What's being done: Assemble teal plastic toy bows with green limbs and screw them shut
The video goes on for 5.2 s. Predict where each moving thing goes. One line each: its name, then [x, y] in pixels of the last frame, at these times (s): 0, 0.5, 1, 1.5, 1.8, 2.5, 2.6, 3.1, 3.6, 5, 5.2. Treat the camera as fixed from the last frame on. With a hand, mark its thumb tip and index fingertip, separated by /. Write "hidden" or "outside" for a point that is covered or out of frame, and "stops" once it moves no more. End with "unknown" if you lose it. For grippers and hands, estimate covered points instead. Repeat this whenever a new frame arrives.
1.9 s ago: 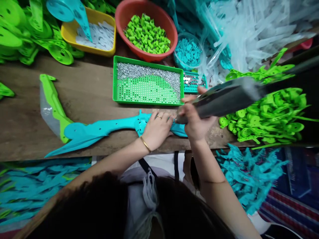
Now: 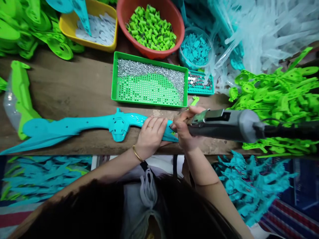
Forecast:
grey electric screwdriver: [224, 125] [218, 84] [257, 93] [232, 140] [231, 131] [218, 83] [217, 82] [259, 156] [231, 163] [251, 94] [249, 164]
left hand: [172, 138]/[168, 120] [170, 140]/[168, 120] [168, 138]/[167, 120] [170, 137]/[168, 120] [169, 137]/[168, 119] [173, 141]/[170, 146] [172, 139]/[169, 145] [170, 135]/[169, 145] [168, 134]/[170, 143] [163, 135]/[166, 143] [168, 135]/[169, 143]
right hand: [173, 122]/[183, 103] [188, 78]/[196, 67] [210, 92]/[221, 76] [186, 134]/[196, 122] [189, 126]/[199, 111] [190, 80]/[189, 79] [189, 80]/[188, 77] [210, 141]/[226, 127] [189, 150]/[199, 132] [215, 89]/[227, 76] [201, 150]/[220, 136]

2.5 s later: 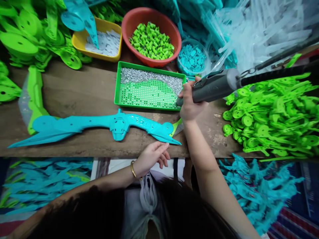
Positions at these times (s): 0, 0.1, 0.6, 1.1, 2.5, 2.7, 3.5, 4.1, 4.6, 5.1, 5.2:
grey electric screwdriver: [212, 87] [211, 86] [248, 150] [226, 161] [240, 95] [241, 160] [221, 105] [212, 80] [250, 101] [228, 109] [227, 108]
left hand: [172, 143]/[170, 148] [171, 141]/[169, 147] [169, 137]/[169, 147] [168, 136]/[169, 145] [163, 137]/[165, 145] [167, 137]/[168, 146] [167, 135]/[166, 144] [166, 141]/[163, 150] [182, 144]/[183, 153] stops
right hand: [186, 85]/[185, 84] [185, 84]/[185, 82] [205, 139]/[218, 125] [187, 149]/[195, 132] [208, 92]/[217, 80] [197, 149]/[214, 135] unknown

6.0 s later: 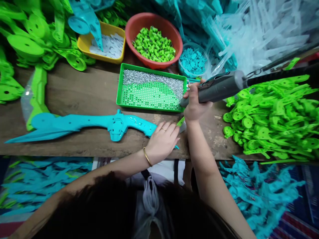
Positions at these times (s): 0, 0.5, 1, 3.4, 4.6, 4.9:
grey electric screwdriver: [217, 89] [253, 103] [242, 97] [293, 99] stops
teal toy bow with green limbs: [117, 126] [113, 129] [114, 130] [176, 153] [191, 158] [188, 158]
left hand: [179, 137]/[180, 128] [175, 142]/[176, 134] [175, 141]/[177, 134] [5, 165]/[10, 136] [93, 167]/[86, 144] [100, 174]/[92, 149]
right hand: [193, 84]/[199, 76] [228, 94]/[236, 88] [216, 91]/[220, 89] unknown

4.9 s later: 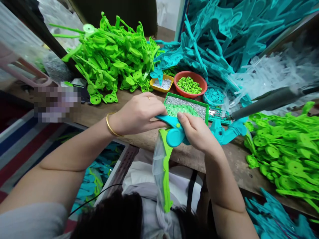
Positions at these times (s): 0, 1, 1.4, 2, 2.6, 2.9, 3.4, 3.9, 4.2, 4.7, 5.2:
teal toy bow with green limbs: [215, 129] [218, 129] [220, 139] [173, 121] [175, 119] [176, 113] [167, 125] [172, 128] [179, 131] [190, 133] [204, 140]
left hand: [171, 128]/[164, 121] [159, 131]/[162, 134] [157, 132]/[156, 127] unknown
right hand: [176, 114]/[181, 128] [172, 119]/[170, 113] [156, 133]/[157, 118] [225, 141]/[228, 141] [235, 169]/[227, 158] [227, 157]/[214, 164] [225, 173]/[228, 171] [270, 176]/[310, 182] [198, 143]/[197, 134] [209, 143]/[207, 136] [170, 138]/[171, 128]

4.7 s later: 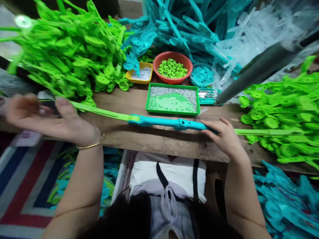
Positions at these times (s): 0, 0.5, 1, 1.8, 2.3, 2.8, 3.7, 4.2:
teal toy bow with green limbs: [182, 124] [194, 131] [197, 132] [140, 127] [64, 122] [76, 119] [111, 127] [111, 136]
right hand: [203, 130]/[200, 123] [157, 136]/[156, 125] [120, 129]/[125, 129] [173, 140]/[172, 119] [146, 71]/[145, 71] [143, 69]/[145, 71] [130, 110]/[127, 110] [131, 114]/[131, 115]

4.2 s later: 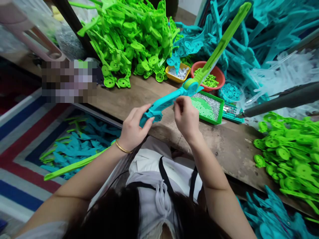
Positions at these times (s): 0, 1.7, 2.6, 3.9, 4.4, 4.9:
teal bow half-shell with wires: hidden hidden hidden [263, 222] [197, 153] [196, 135]
right hand: [175, 102]/[174, 103] [170, 120]/[172, 117] outside [279, 224]/[266, 208] [199, 142]/[192, 141] [223, 145]/[221, 144]

